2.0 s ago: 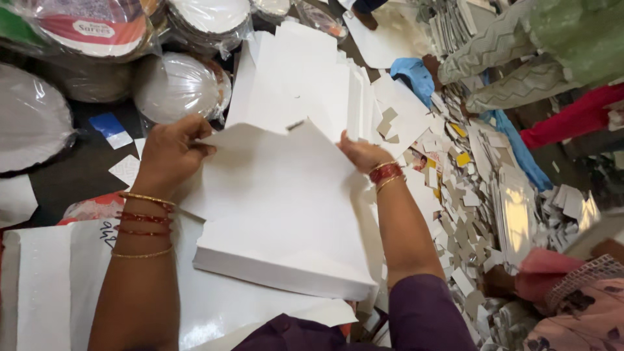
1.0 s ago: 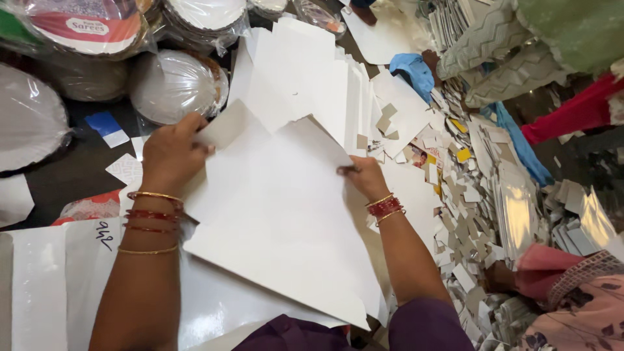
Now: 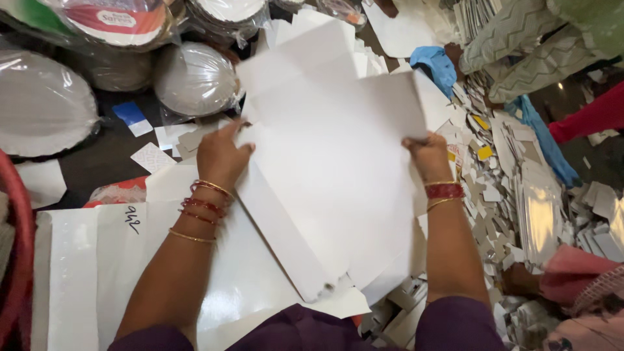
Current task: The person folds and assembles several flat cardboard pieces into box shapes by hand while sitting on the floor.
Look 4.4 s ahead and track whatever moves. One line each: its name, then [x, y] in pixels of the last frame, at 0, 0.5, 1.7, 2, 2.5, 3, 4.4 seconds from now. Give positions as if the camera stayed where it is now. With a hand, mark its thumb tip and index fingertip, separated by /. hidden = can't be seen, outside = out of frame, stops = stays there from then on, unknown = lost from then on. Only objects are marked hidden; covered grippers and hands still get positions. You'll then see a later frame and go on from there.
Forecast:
white flattened cardboard box: [330, 161] [341, 142] [311, 140] [311, 96] [316, 81] [331, 81] [322, 92]
left hand: [256, 150]/[244, 124] [276, 165]/[272, 145] [244, 137]/[243, 125] [262, 144]/[241, 124] [280, 186]/[275, 176] [280, 185]/[277, 168] [294, 179]/[293, 160]
right hand: [402, 144]/[401, 139] [408, 131]/[414, 125] [341, 219]/[318, 193] [327, 168]/[309, 147] [309, 156]/[297, 141] [308, 169]/[328, 138] [399, 204]/[423, 193]

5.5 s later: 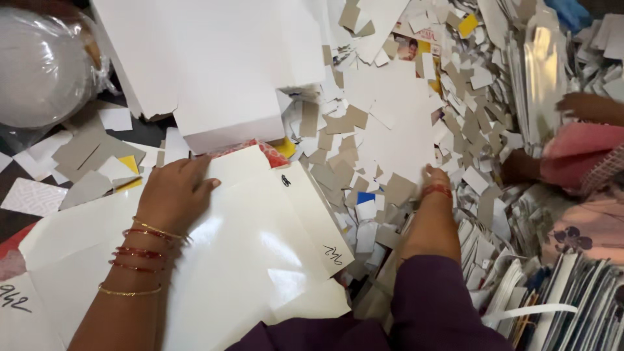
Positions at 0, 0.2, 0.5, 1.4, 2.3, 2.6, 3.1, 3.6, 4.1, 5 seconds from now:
white flattened cardboard box: [215, 54] [215, 54] [215, 54] [232, 48] [215, 52] [212, 59] [192, 59] stops
left hand: [216, 180]/[208, 158] [215, 178]/[206, 158] [223, 172]/[216, 164] [209, 176]/[195, 155] [208, 179]/[195, 151] [208, 179]/[195, 152] [206, 179]/[204, 158] [206, 177]/[206, 160] [218, 174]/[208, 149] [222, 175]/[210, 153]
right hand: [421, 162]/[432, 172] [433, 147]/[440, 158] [349, 114]/[349, 91] [316, 102]/[311, 78] [264, 113]/[281, 110] [269, 112]/[290, 106] [289, 112]/[296, 112] [272, 144]/[271, 123] [291, 118]/[280, 108] [247, 132]/[228, 117]

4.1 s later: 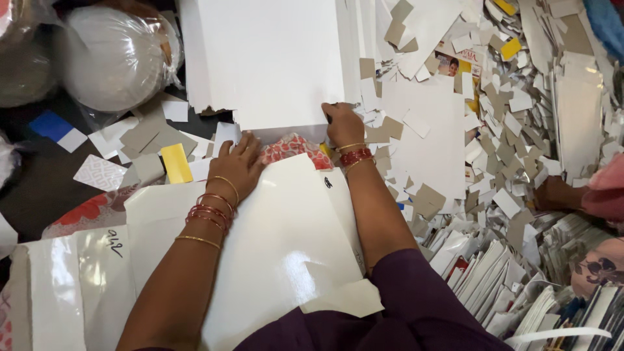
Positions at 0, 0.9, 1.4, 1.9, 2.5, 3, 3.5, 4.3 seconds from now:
white cardboard box with brown inside: [427, 138] [427, 138] [427, 138] [427, 138] [455, 138] [438, 137] [459, 143] [237, 84]
left hand: [263, 161]/[257, 138] [267, 162]/[257, 142] [295, 180]/[291, 158] [312, 228]/[321, 181] [314, 229]/[322, 183] [314, 231]/[321, 187] [316, 232]/[322, 190] [223, 129]/[227, 123]
right hand: [333, 119]/[324, 109] [292, 127]/[278, 112] [379, 121]/[376, 113] [450, 187]/[458, 194] [501, 174]/[513, 186] [467, 175]/[464, 157] [472, 151]/[466, 129] [226, 180]/[211, 163]

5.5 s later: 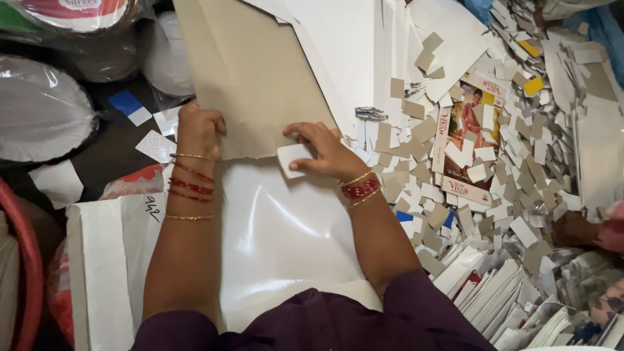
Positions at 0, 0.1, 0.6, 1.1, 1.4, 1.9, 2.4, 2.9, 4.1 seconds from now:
white cardboard box with brown inside: [258, 78] [248, 77] [248, 70] [234, 72] [244, 81] [240, 82] [248, 77] [242, 82] [332, 69]
small white cardboard tab: [294, 159] [293, 159] [306, 145] [309, 129] [312, 130] [339, 127] [378, 125] hidden hidden
left hand: [220, 119]/[225, 105] [216, 118]/[216, 102] [220, 102]/[237, 88] [252, 109]/[246, 97] [258, 114]/[252, 106] [256, 115]/[249, 109] [249, 112]/[242, 101] [247, 113]/[242, 100] [246, 114]/[234, 102]
right hand: [290, 161]/[287, 131] [297, 173]/[295, 139] [306, 140]/[315, 141] [273, 179]/[254, 157] [320, 115]/[327, 115] [347, 112]/[345, 112] [397, 113]/[390, 110] [394, 122]/[413, 127] [396, 113]/[399, 106]

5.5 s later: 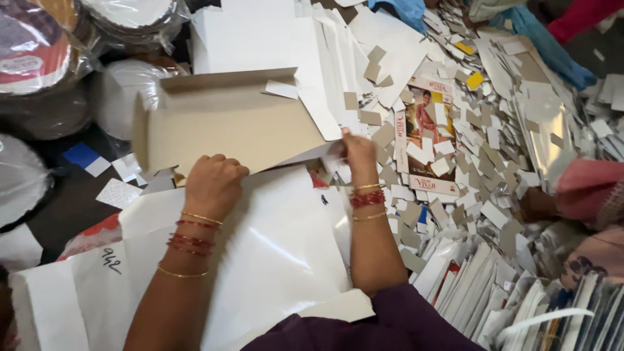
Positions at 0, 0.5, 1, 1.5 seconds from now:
white cardboard box with brown inside: [234, 122] [234, 114] [225, 112] [217, 111]
left hand: [233, 176]/[240, 180] [235, 163]/[234, 170] [215, 186]/[225, 168] [270, 184]/[273, 146]
right hand: [341, 131]/[333, 150] [307, 154]/[326, 141] [330, 145]/[321, 139] [307, 162]/[302, 155]

